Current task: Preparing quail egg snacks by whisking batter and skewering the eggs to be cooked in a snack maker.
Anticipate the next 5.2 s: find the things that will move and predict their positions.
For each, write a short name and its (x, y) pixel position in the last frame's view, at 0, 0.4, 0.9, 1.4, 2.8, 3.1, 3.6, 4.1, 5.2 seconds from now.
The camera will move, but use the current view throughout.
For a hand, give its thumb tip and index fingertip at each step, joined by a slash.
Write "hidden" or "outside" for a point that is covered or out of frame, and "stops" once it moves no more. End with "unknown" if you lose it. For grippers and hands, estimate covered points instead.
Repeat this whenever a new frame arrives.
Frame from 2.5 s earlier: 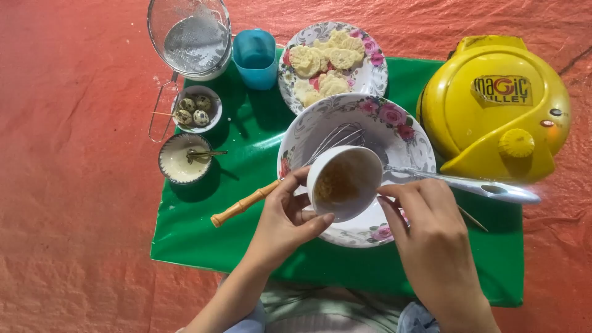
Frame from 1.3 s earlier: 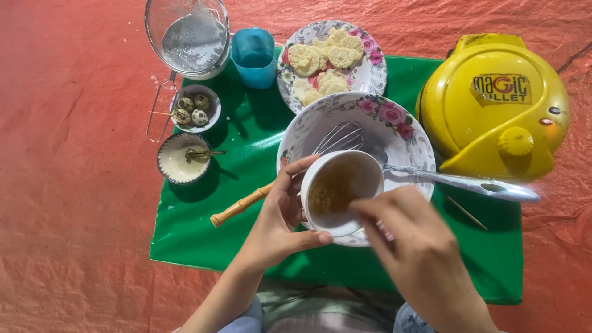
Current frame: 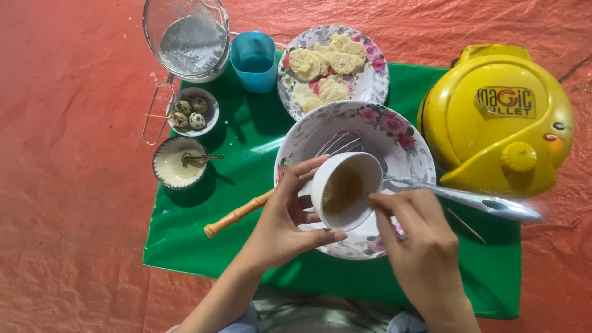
small white cup: (347, 191) (348, 191) (354, 198) (351, 197) (349, 214) (351, 206) (344, 208) (344, 191) (342, 196)
thin wooden toothpick: hidden hidden (354, 188) (375, 178) hidden (365, 169) hidden hidden (360, 212)
left hand: (340, 241)/(325, 161) (337, 239)/(328, 163) (338, 244)/(335, 169) (335, 243)/(333, 167) (332, 257)/(340, 178) (330, 251)/(334, 173) (330, 253)/(336, 175) (330, 244)/(324, 160) (335, 247)/(332, 168)
right hand: (379, 215)/(374, 198) (356, 227)/(349, 208) (374, 203)/(367, 188) (398, 195)/(391, 182) (363, 207)/(344, 179) (386, 187)/(378, 166) (361, 217)/(345, 197) (361, 238)/(356, 227) (367, 230)/(371, 230)

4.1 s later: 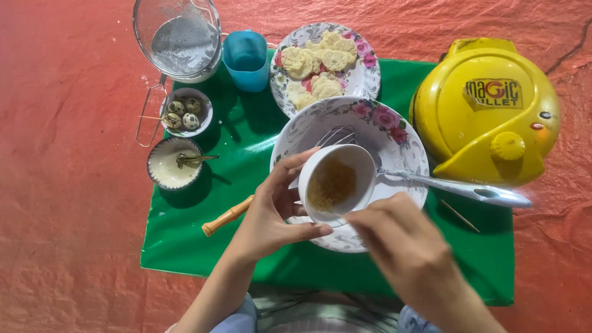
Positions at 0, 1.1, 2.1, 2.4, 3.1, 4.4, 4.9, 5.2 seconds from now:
small white cup: (338, 184) (336, 189) (332, 188) (332, 189) (330, 184) (324, 189) (334, 197) (336, 195)
thin wooden toothpick: hidden (353, 204) (358, 203) (359, 204) (375, 196) (363, 202) (384, 195) (378, 204)
left hand: (325, 236)/(318, 155) (331, 239)/(325, 162) (328, 237)/(317, 160) (328, 239)/(317, 161) (329, 233)/(317, 158) (322, 241)/(304, 161) (331, 242)/(317, 170) (330, 243)/(319, 170)
right hand: (356, 229)/(350, 218) (361, 222)/(365, 222) (370, 230)/(369, 219) (371, 229)/(371, 218) (392, 214)/(398, 206) (370, 222)/(375, 219) (391, 214)/(393, 217) (386, 224)/(389, 220)

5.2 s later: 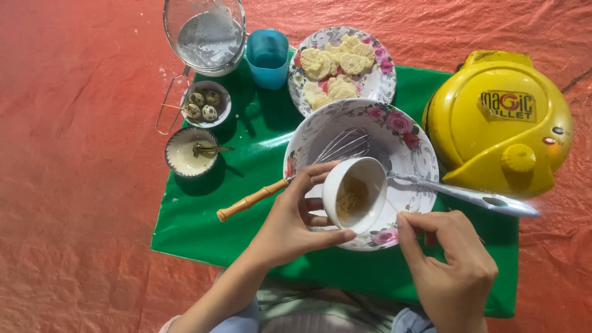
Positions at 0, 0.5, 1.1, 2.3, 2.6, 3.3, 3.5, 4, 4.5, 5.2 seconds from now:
small white cup: (355, 194) (276, 131) (261, 116) (268, 117) stops
thin wooden toothpick: (392, 206) (339, 165) (283, 123) stops
wire whisk with wooden handle: (290, 180) (290, 180) (290, 180) (290, 180) (290, 180) (290, 180) (290, 180) (304, 159) (305, 172) (284, 176)
left hand: (348, 239)/(340, 168) (255, 168)/(259, 121) (257, 138)/(258, 124) (165, 166)/(152, 144) (168, 160)/(154, 154) (282, 236)/(274, 189) (301, 220)/(302, 174) (275, 147)/(294, 143) (317, 178)/(303, 140) (273, 180)/(275, 157)
right hand: (403, 225)/(407, 221) (392, 200)/(404, 175) (400, 206)/(403, 194) (394, 227)/(394, 208) (389, 249)/(389, 243) (485, 245)/(511, 233) (468, 211)/(465, 201) (478, 205)/(459, 199) (458, 189)/(443, 177) (468, 185)/(439, 174)

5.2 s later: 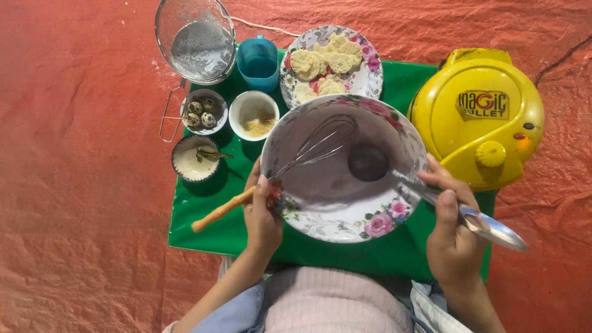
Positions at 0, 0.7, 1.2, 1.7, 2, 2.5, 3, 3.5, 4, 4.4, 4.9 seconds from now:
large floral mixing bowl: (345, 168) (352, 191) (354, 184) (351, 173) (352, 174) (351, 172) (349, 173) (350, 175) stops
wire whisk with wooden handle: (274, 178) (281, 182) (281, 185) (287, 169) stops
metal ladle: (429, 195) (435, 200) (440, 225) (421, 208) (418, 210) (400, 213) (398, 210) (394, 220) (397, 217) (397, 219) (402, 222)
left hand: (263, 182)/(265, 158) (272, 174)/(277, 154) (275, 183)/(271, 149) (296, 161)/(297, 137) (297, 159)/(299, 142) (298, 157)/(299, 138) (297, 157)/(298, 138) (298, 160)/(298, 140) stops
right hand: (444, 193)/(420, 179) (459, 177)/(429, 177) (470, 224)/(437, 200) (449, 201)/(422, 184) (439, 202)/(422, 204) (398, 221)/(397, 221) (407, 210)/(402, 215) (397, 226)/(398, 226) (399, 223)/(401, 223) (407, 223)/(405, 233) (401, 229)/(402, 229)

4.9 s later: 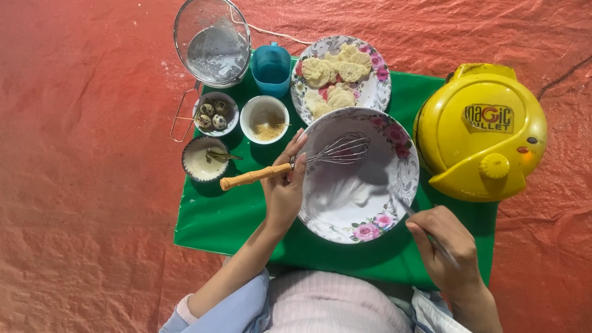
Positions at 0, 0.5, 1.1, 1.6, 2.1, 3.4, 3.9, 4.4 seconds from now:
large floral mixing bowl: (357, 175) (356, 179) (353, 179) (352, 180) (367, 190) (357, 180) (357, 175) (359, 173)
wire whisk with wooden handle: (295, 165) (295, 167) (291, 173) (288, 178) (305, 185) (296, 175) (300, 166) (300, 162)
metal ladle: (410, 213) (400, 220) (422, 207) (420, 206) (445, 204) (431, 204) stops
left hand: (308, 158)/(307, 138) (307, 161)/(306, 141) (299, 165)/(304, 153) (283, 168)/(294, 149) (288, 175)/(301, 158) (285, 165)/(299, 147) (295, 156)/(308, 138) (294, 149)/(309, 133)
right hand: (405, 226)/(407, 225) (409, 229)/(401, 237) (438, 205)/(428, 202) (432, 199)/(413, 190) (461, 190)/(439, 180) (450, 192)/(420, 184) stops

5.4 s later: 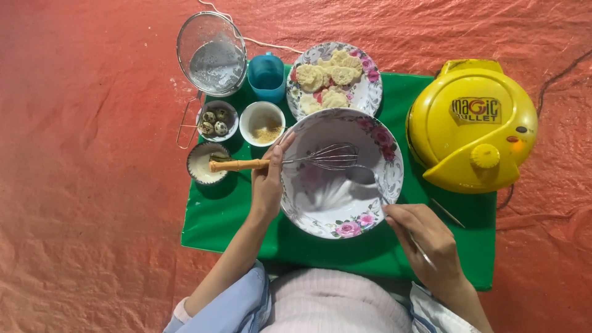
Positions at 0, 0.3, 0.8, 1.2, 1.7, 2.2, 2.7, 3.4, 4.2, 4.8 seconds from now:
large floral mixing bowl: (341, 173) (340, 172) (343, 177) (342, 177) (349, 177) (354, 176) (350, 169) stops
wire whisk with wooden handle: (284, 162) (282, 163) (288, 167) (287, 166) (292, 160) (296, 159) (300, 179) stops
metal ladle: (387, 203) (385, 201) (381, 211) (390, 207) (412, 203) (404, 208) (389, 218) stops
short wooden skewer: (448, 213) (448, 213) (448, 213) (448, 213) (448, 213) (448, 213) (448, 213) (462, 212) (470, 204) (473, 205)
left hand: (278, 149)/(296, 137) (278, 149)/(294, 136) (283, 154)/(298, 140) (280, 154)/(296, 140) (283, 147)/(300, 135) (294, 148)/(301, 130) (299, 180)/(278, 147) (292, 189)/(277, 148) stops
right hand: (388, 223)/(384, 207) (385, 223)/(378, 206) (379, 217)/(377, 213) (389, 214)/(389, 210) (420, 202)/(413, 203) (408, 215)/(405, 206) (397, 254)/(410, 210) (468, 221)/(468, 218) (471, 208)/(470, 205) (468, 207)/(483, 190)

